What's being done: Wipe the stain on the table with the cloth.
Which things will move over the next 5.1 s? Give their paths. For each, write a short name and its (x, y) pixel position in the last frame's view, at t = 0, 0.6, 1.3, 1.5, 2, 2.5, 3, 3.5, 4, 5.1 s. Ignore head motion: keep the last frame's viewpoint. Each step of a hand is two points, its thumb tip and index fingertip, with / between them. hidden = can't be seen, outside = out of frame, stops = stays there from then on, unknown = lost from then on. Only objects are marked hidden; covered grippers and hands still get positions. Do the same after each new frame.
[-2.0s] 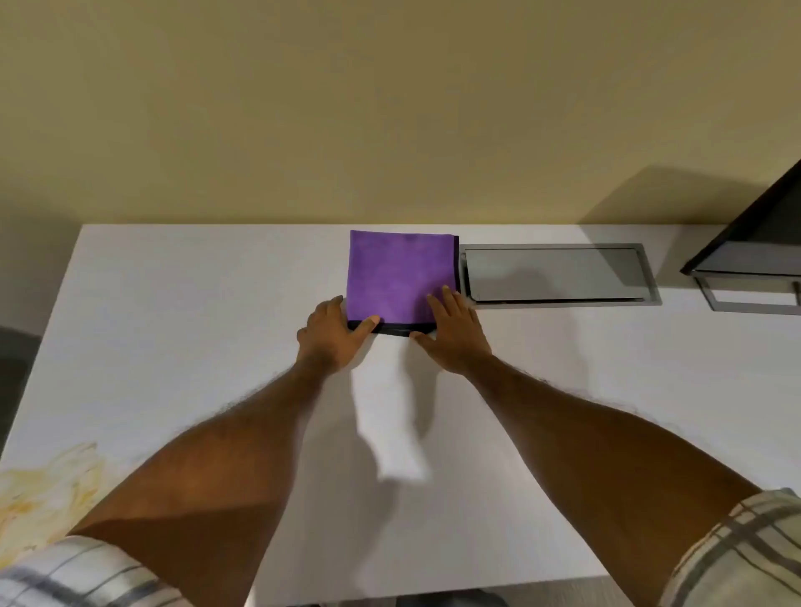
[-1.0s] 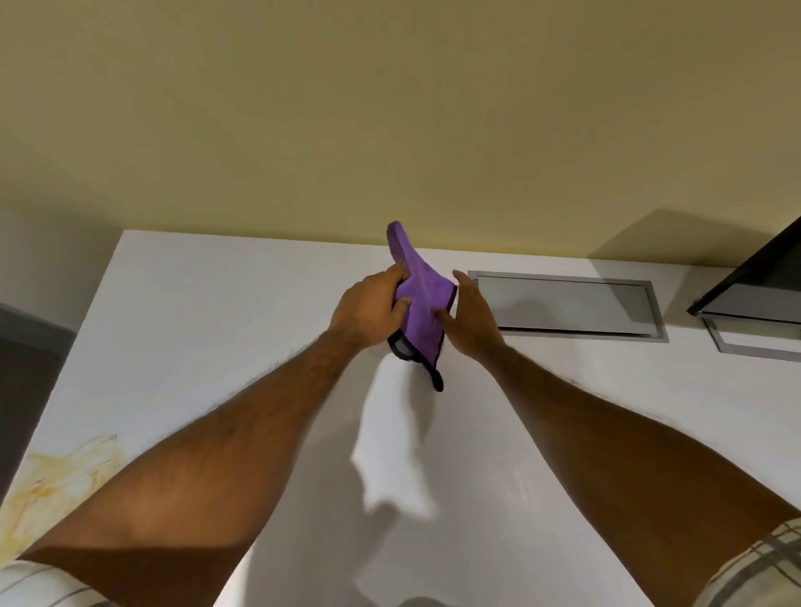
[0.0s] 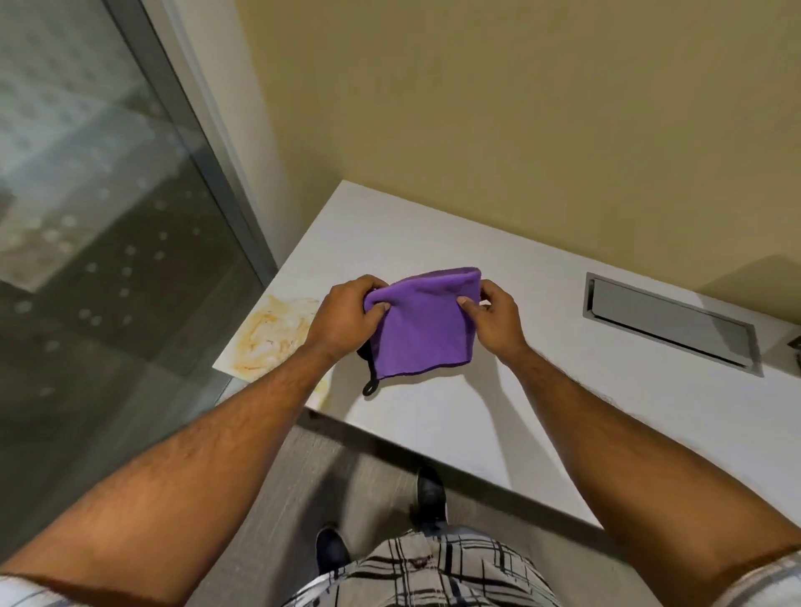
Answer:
purple cloth with black trim: (423, 324) (346, 394) (330, 389) (336, 386) (342, 387) (327, 386) (322, 389) (337, 382) (347, 377) (354, 336)
left hand: (383, 301)/(389, 294) (297, 395)/(294, 382) (281, 391)/(269, 376) (262, 399)/(245, 386) (225, 426)/(206, 418) (224, 428)/(189, 401) (221, 447)/(190, 419) (203, 444)/(173, 422) (208, 430)/(177, 409) (230, 419)/(199, 397)
right hand: (461, 296)/(463, 290) (366, 354)/(370, 346) (329, 364)/(344, 340) (290, 406)/(334, 349) (318, 423)/(310, 384) (304, 417)/(302, 383) (293, 419)/(292, 383) (301, 396)/(307, 363) (326, 392)/(324, 363) (332, 344)/(334, 321)

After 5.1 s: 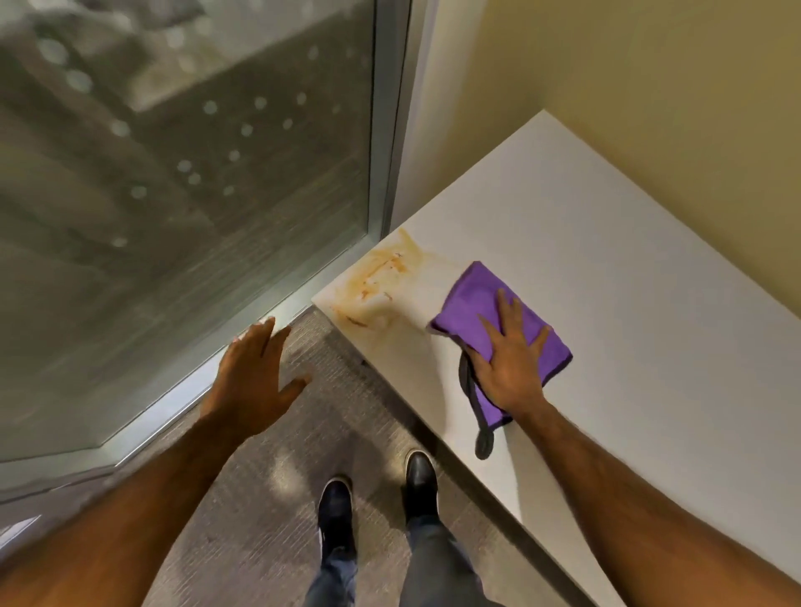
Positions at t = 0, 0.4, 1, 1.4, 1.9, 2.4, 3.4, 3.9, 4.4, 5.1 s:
purple cloth with black trim: (498, 339) (455, 300) (460, 325) (440, 329) (450, 346) (421, 382) (387, 338) (391, 345) (452, 403) (400, 321)
left hand: (311, 379)/(283, 331) (303, 380)/(280, 332) (296, 381)/(276, 335) (298, 383)/(275, 337) (297, 398)/(260, 342) (289, 428)/(258, 379) (249, 430)/(221, 390) (266, 449)/(235, 406) (280, 419)/(250, 375) (271, 410)/(242, 375)
right hand: (464, 335)/(473, 304) (418, 314)/(417, 284) (425, 348)/(420, 308) (394, 351)/(395, 314) (403, 356)/(414, 321) (383, 417)/(366, 376) (356, 373)/(333, 334) (364, 385)/(341, 345) (418, 445)/(397, 393) (359, 341)/(361, 303)

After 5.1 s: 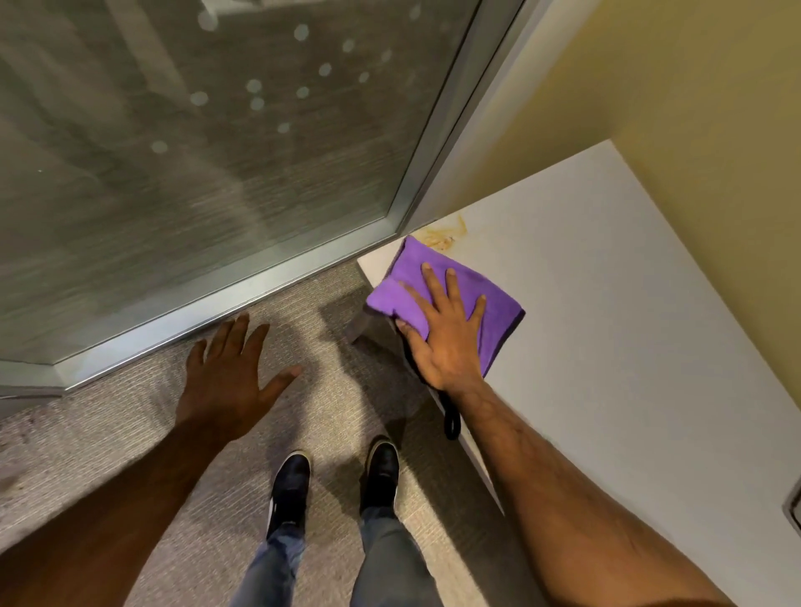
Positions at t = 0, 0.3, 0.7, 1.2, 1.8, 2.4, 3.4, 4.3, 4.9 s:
purple cloth with black trim: (444, 304) (493, 247) (448, 237) (487, 351) (510, 246) (434, 230) (434, 355) (453, 377) (437, 350)
left hand: (293, 363)/(262, 320) (288, 369)/(262, 325) (297, 372)/(271, 331) (319, 362)/(295, 318) (315, 355)/(290, 315) (326, 364)/(301, 331) (279, 393)/(259, 361) (276, 392)/(257, 358) (301, 396)/(283, 356)
right hand: (400, 314)/(407, 277) (450, 237)/(469, 217) (402, 245)/(408, 221) (453, 373)/(456, 337) (463, 226)/(480, 215) (379, 212)/(406, 232) (388, 425)/(394, 398) (433, 421)/(415, 364) (436, 393)/(402, 355)

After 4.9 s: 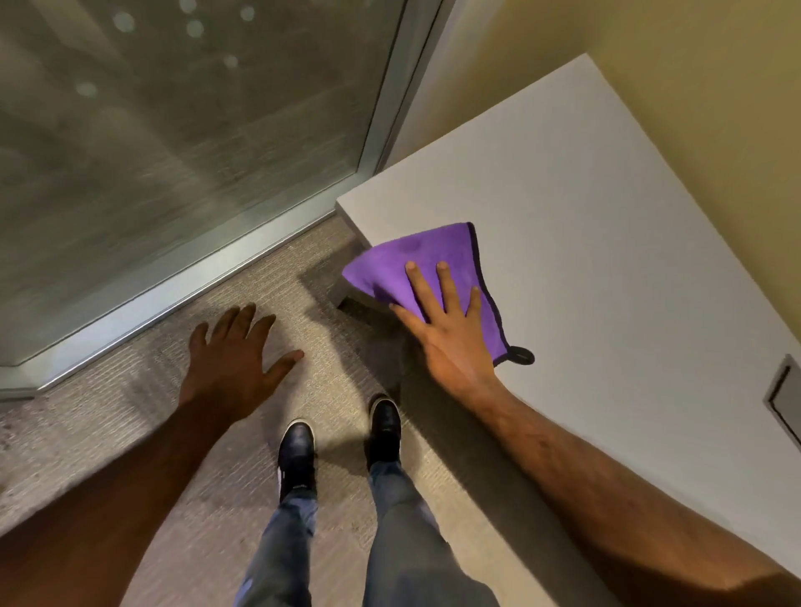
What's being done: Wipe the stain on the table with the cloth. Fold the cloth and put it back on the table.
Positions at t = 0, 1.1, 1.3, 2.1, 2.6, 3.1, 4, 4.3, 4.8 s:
purple cloth with black trim: (432, 287) (379, 221) (369, 219) (478, 140) (540, 276) (538, 296) (516, 407) (555, 462) (665, 465)
left hand: (296, 350)/(270, 315) (306, 335)/(275, 305) (303, 345)/(271, 314) (317, 344)/(287, 317) (354, 330)/(325, 297) (386, 315)/(356, 267) (434, 350)/(410, 291) (474, 379)/(460, 318) (724, 448)/(676, 402)
right hand: (436, 331)/(397, 295) (348, 247)/(334, 223) (344, 224)/(331, 208) (476, 133)/(479, 127) (546, 279)/(548, 274) (501, 292)/(546, 254) (497, 420)/(501, 399) (535, 467)/(545, 444) (654, 468)/(707, 455)

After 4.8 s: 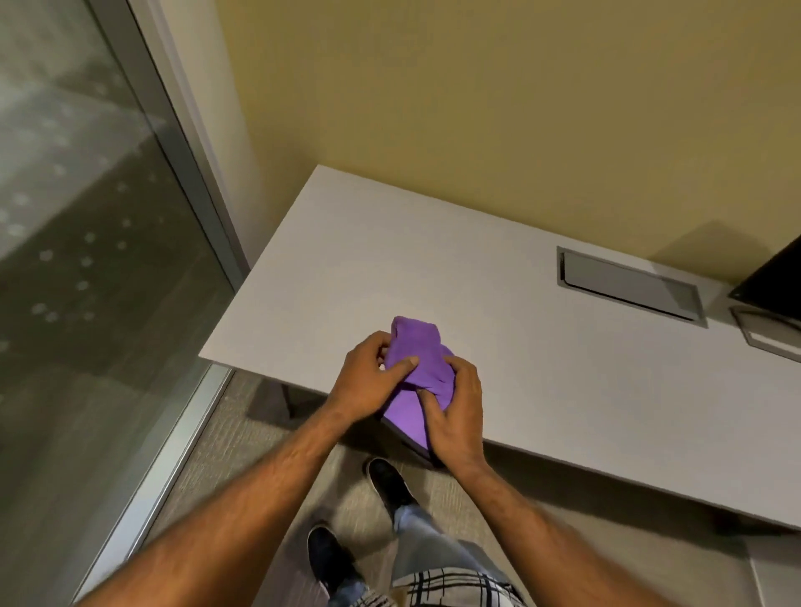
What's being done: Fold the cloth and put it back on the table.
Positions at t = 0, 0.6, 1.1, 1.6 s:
purple cloth with black trim: (418, 379) (508, 333) (505, 294) (515, 273)
left hand: (420, 354)/(406, 345) (510, 285)/(513, 282) (486, 241)/(480, 238) (490, 253)/(483, 234)
right hand: (418, 384)/(441, 358) (509, 360)/(513, 356) (544, 311)/(542, 305) (549, 273)/(558, 266)

